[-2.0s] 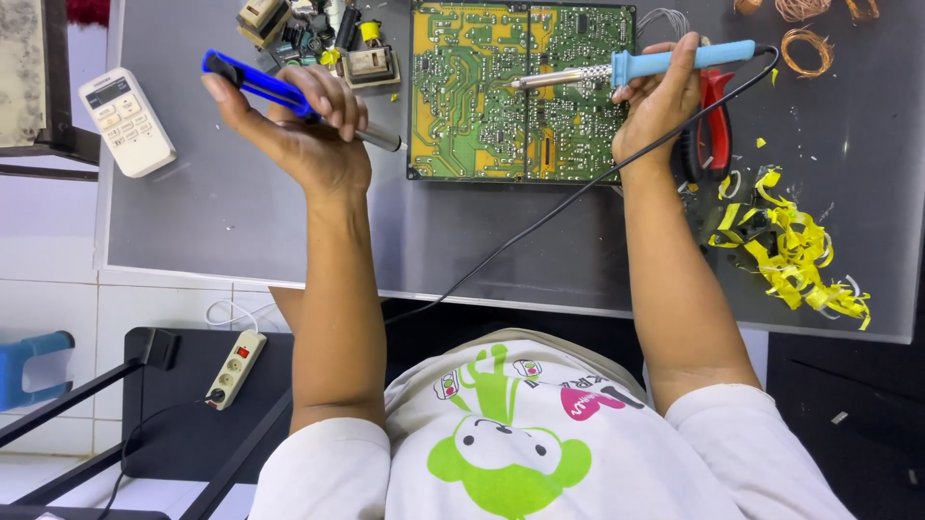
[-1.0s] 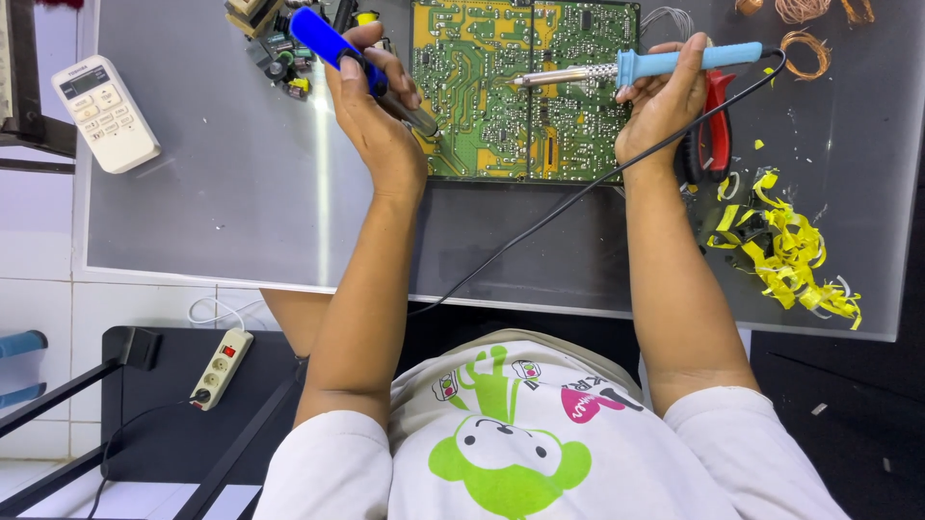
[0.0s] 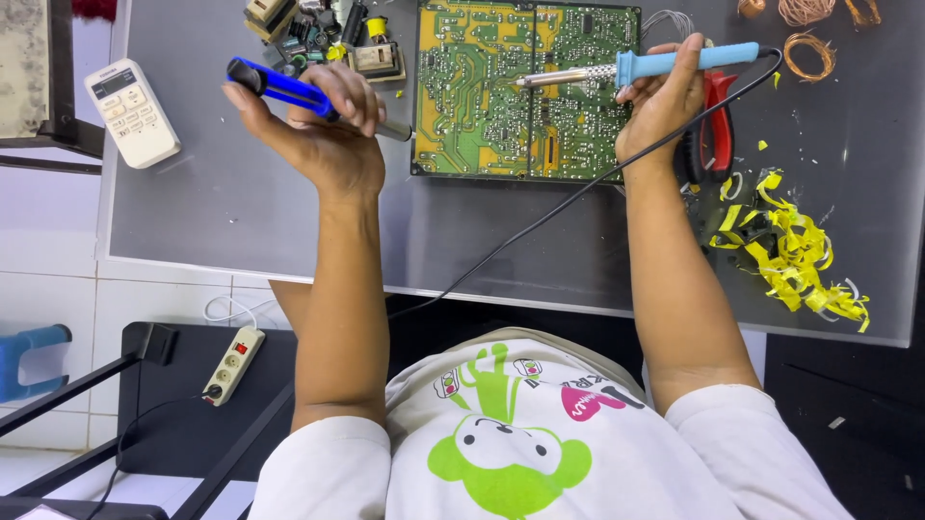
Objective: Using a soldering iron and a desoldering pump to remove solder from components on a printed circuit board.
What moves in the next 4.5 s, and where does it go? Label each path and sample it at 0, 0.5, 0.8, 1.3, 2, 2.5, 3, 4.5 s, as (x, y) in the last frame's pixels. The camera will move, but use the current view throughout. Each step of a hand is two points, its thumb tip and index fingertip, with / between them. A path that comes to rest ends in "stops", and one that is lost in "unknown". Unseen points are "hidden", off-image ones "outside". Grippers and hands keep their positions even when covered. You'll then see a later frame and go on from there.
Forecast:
blue and silver desoldering pump: (321, 101) (318, 85) (347, 74) (337, 72) (365, 58) (396, 49) (371, 82) (416, 33)
left hand: (231, 96)/(346, 119) (285, 67)/(316, 49) (358, 67)/(348, 40) (337, 57)/(327, 26) (370, 43)/(366, 14) (417, 43)/(415, 10) (316, 84)/(395, 76) (442, 29)/outside

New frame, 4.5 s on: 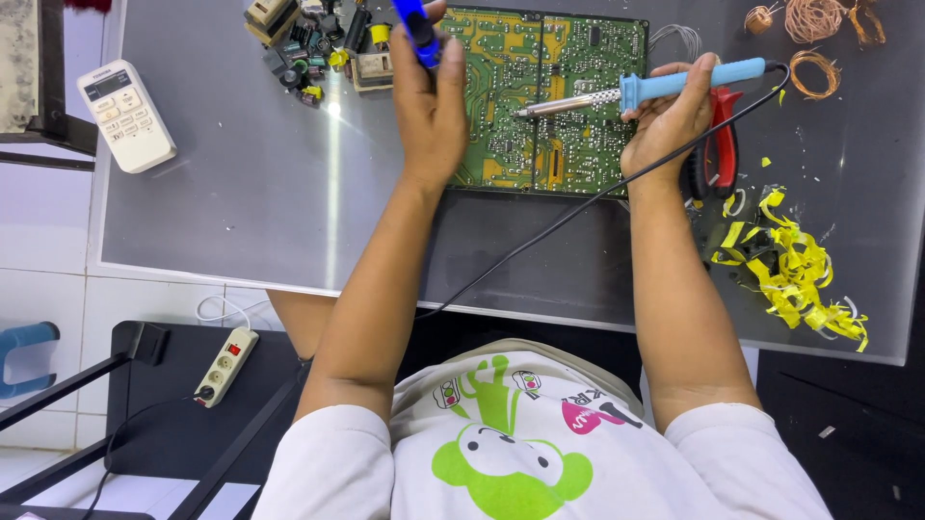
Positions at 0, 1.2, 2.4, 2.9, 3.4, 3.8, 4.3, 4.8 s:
blue and silver desoldering pump: (428, 51) (363, 104) (500, 76) (389, 86) (416, 53) (423, 54) (476, 49) (388, 99)
left hand: (454, 48)/(444, 13) (331, 82)/(364, 71) (515, 94)/(501, 30) (339, 54)/(417, 98) (397, 31)/(432, 33) (403, 36)/(443, 28) (503, 50)/(493, 1) (323, 90)/(411, 102)

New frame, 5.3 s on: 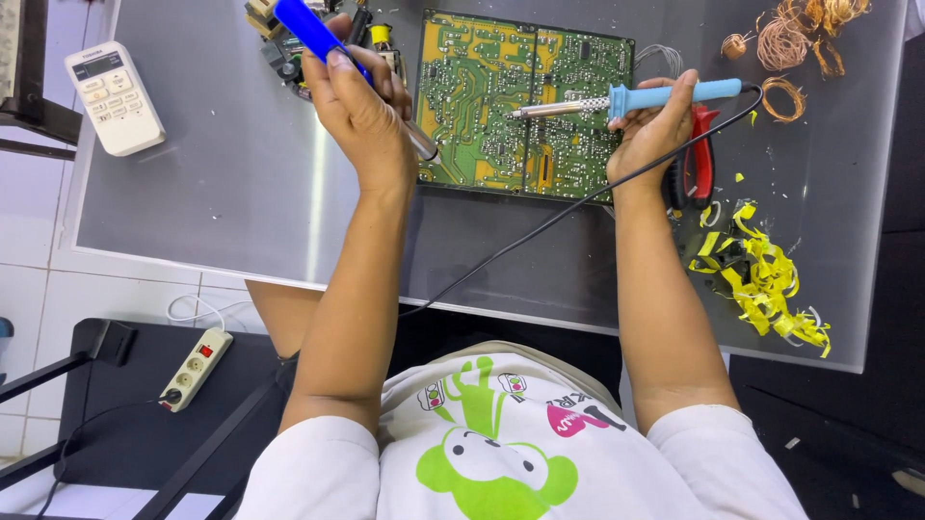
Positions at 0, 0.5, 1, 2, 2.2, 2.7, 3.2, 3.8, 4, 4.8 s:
light blue soldering iron: (629, 100) (628, 100) (628, 99) (629, 100) (629, 100) (627, 98) (622, 102) (625, 102) (627, 102) (537, 59)
blue and silver desoldering pump: (361, 81) (416, 49) (431, 43) (461, 55) (409, 84) (360, 86) (415, 69) (485, 66) (471, 72) (520, 114)
left hand: (338, 53)/(350, 26) (393, 29)/(412, 4) (411, 25)/(432, 3) (488, 65)/(481, 16) (358, 80)/(444, 94) (335, 68)/(357, 49) (396, 51)/(423, 30) (504, 77)/(492, 18) (498, 83)/(495, 34) (536, 123)/(541, 114)
right hand: (693, 78)/(644, 91) (693, 79)/(644, 92) (693, 79)/(645, 91) (695, 78)/(645, 91) (693, 80)/(645, 90) (691, 78)/(643, 91) (688, 78)/(639, 92) (691, 79)/(642, 93) (690, 80)/(642, 93) (542, 37)/(555, 28)

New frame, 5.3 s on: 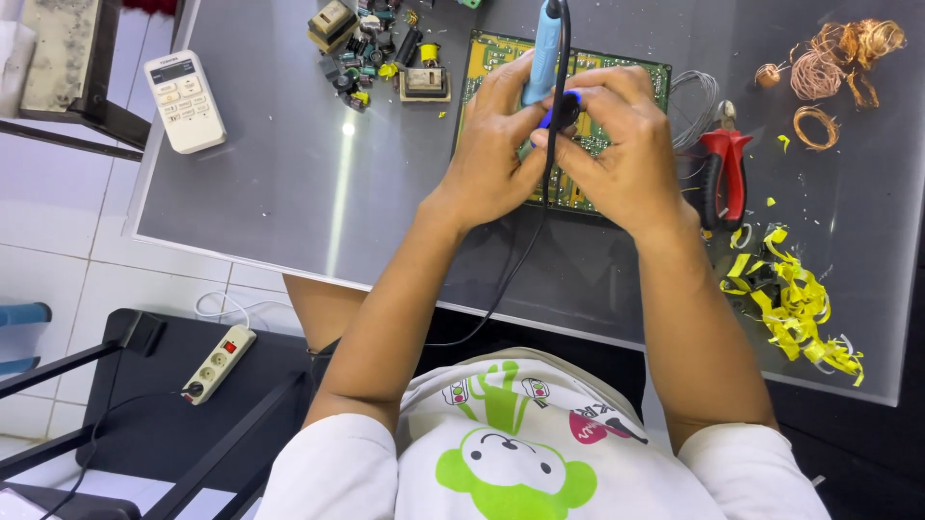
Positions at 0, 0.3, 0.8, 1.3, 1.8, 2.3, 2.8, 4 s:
light blue soldering iron: (539, 84) (477, 84) (424, 117) (424, 117) (429, 113) (408, 115) stops
blue and silver desoldering pump: (555, 118) (582, 123) (587, 136) (677, 127) (676, 121) (646, 83) (605, 66) (700, 118)
left hand: (550, 128)/(565, 96) (541, 162)/(520, 83) (483, 170)/(439, 98) (487, 162)/(433, 97) (474, 156)/(418, 100) (457, 146)/(399, 100) (458, 150)/(399, 99) (443, 146)/(392, 102)
right hand: (539, 130)/(555, 104) (585, 110)/(588, 101) (577, 128)/(557, 120) (796, 131)/(678, 128) (704, 96)/(676, 111) (694, 63)/(636, 70) (640, 40)/(593, 52) (754, 98)/(707, 93)

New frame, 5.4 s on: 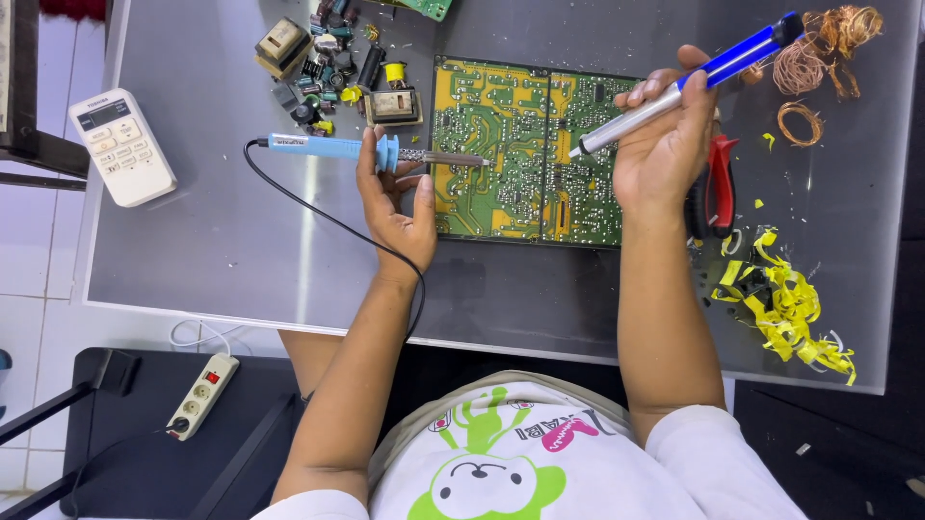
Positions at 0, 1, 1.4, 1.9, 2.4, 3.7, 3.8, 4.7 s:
blue and silver desoldering pump: (681, 91) (631, 99) (618, 93) (669, 99) (651, 89) (694, 124) (692, 115) (639, 75)
right hand: (698, 77)/(682, 58) (710, 71)/(611, 111) (631, 77)/(605, 86) (706, 86)/(666, 85) (681, 75)/(640, 77) (792, 118)/(699, 124) (753, 100)/(688, 110) (655, 63)/(623, 65)

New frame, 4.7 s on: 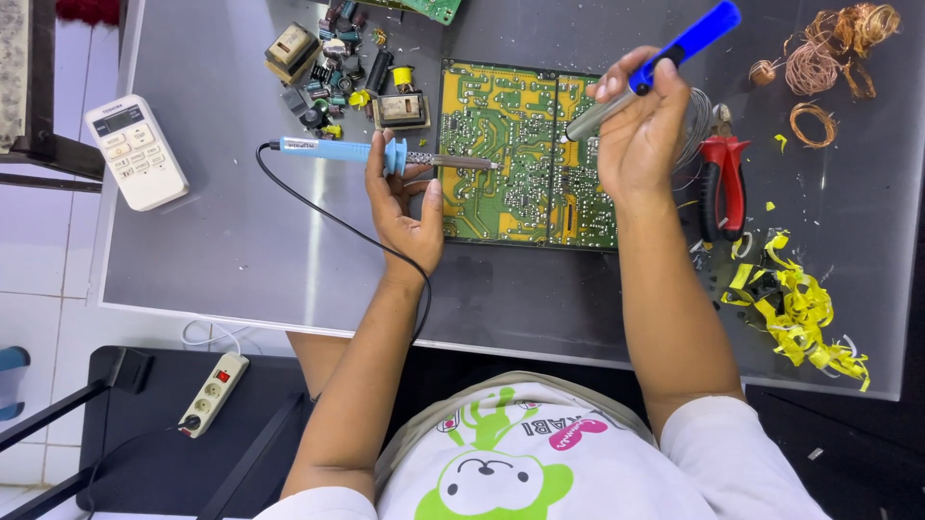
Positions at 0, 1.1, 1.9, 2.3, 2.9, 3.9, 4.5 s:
blue and silver desoldering pump: (646, 78) (733, 139) (682, 93) (663, 74) (716, 132) (685, 99) (664, 88)
right hand: (662, 65)/(630, 68) (850, 138)/(734, 136) (705, 80)/(670, 81) (663, 78)/(647, 49) (793, 136)/(726, 116) (707, 87)/(673, 91) (670, 84)/(655, 69)

